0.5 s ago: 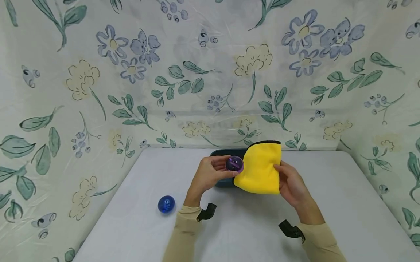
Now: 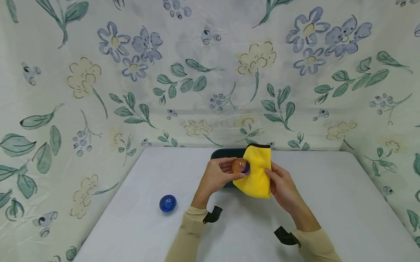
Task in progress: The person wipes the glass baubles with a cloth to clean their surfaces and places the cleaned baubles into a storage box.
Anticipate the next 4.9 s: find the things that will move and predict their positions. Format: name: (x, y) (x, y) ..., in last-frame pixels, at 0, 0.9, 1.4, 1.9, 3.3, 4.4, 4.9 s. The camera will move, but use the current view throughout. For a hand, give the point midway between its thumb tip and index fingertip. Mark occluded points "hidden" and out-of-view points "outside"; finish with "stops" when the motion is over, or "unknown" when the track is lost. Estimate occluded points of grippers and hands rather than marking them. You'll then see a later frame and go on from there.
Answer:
purple glass bauble: (241, 167) (242, 174) (248, 178) (248, 174) (242, 166) (246, 174) (248, 173)
left hand: (230, 166) (237, 173) (241, 176) (239, 173) (233, 163) (240, 173) (241, 172)
right hand: (251, 164) (243, 170) (247, 169) (249, 167) (245, 169) (246, 168) (249, 167)

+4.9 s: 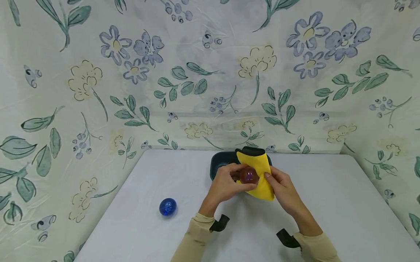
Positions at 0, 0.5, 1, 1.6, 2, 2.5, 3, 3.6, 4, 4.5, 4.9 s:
purple glass bauble: (249, 176) (245, 170) (242, 168) (240, 170) (241, 171) (244, 175) (248, 177) (247, 175) (244, 170) (241, 165) (239, 165)
yellow cloth with black trim: (259, 173) (253, 176) (253, 175) (253, 174) (253, 173) (254, 173) (257, 174) (257, 174) (254, 175) (251, 176) (250, 177)
left hand: (242, 175) (236, 167) (234, 166) (232, 168) (233, 172) (237, 175) (240, 178) (239, 174) (235, 168) (232, 163) (230, 163)
right hand: (250, 169) (246, 172) (244, 172) (243, 173) (243, 174) (243, 173) (247, 173) (247, 173) (243, 174) stops

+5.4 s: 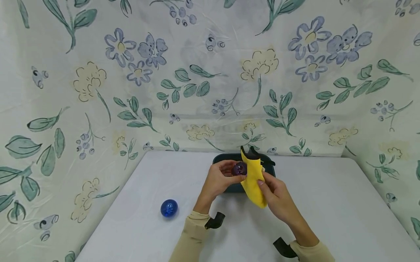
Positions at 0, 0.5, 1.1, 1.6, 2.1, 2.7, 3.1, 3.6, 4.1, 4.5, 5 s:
purple glass bauble: (240, 170) (240, 173) (248, 179) (248, 177) (246, 173) (243, 169) (241, 169) (243, 174) (247, 179) (250, 181) (250, 177)
left hand: (230, 169) (233, 173) (240, 177) (241, 177) (237, 172) (234, 167) (232, 165) (235, 171) (241, 176) (243, 178) (241, 174)
right hand: (243, 176) (244, 176) (250, 173) (251, 173) (248, 175) (246, 176) (244, 177) (246, 175) (248, 173) stops

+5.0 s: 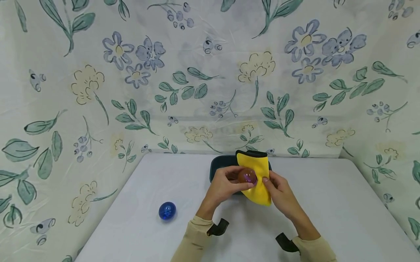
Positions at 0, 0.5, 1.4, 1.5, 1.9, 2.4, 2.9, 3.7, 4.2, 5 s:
purple glass bauble: (247, 178) (243, 171) (240, 174) (241, 176) (246, 180) (250, 181) (249, 178) (242, 168) (238, 167) (243, 175)
left hand: (238, 175) (233, 168) (233, 171) (235, 174) (240, 179) (243, 180) (240, 175) (230, 165) (228, 167) (235, 174)

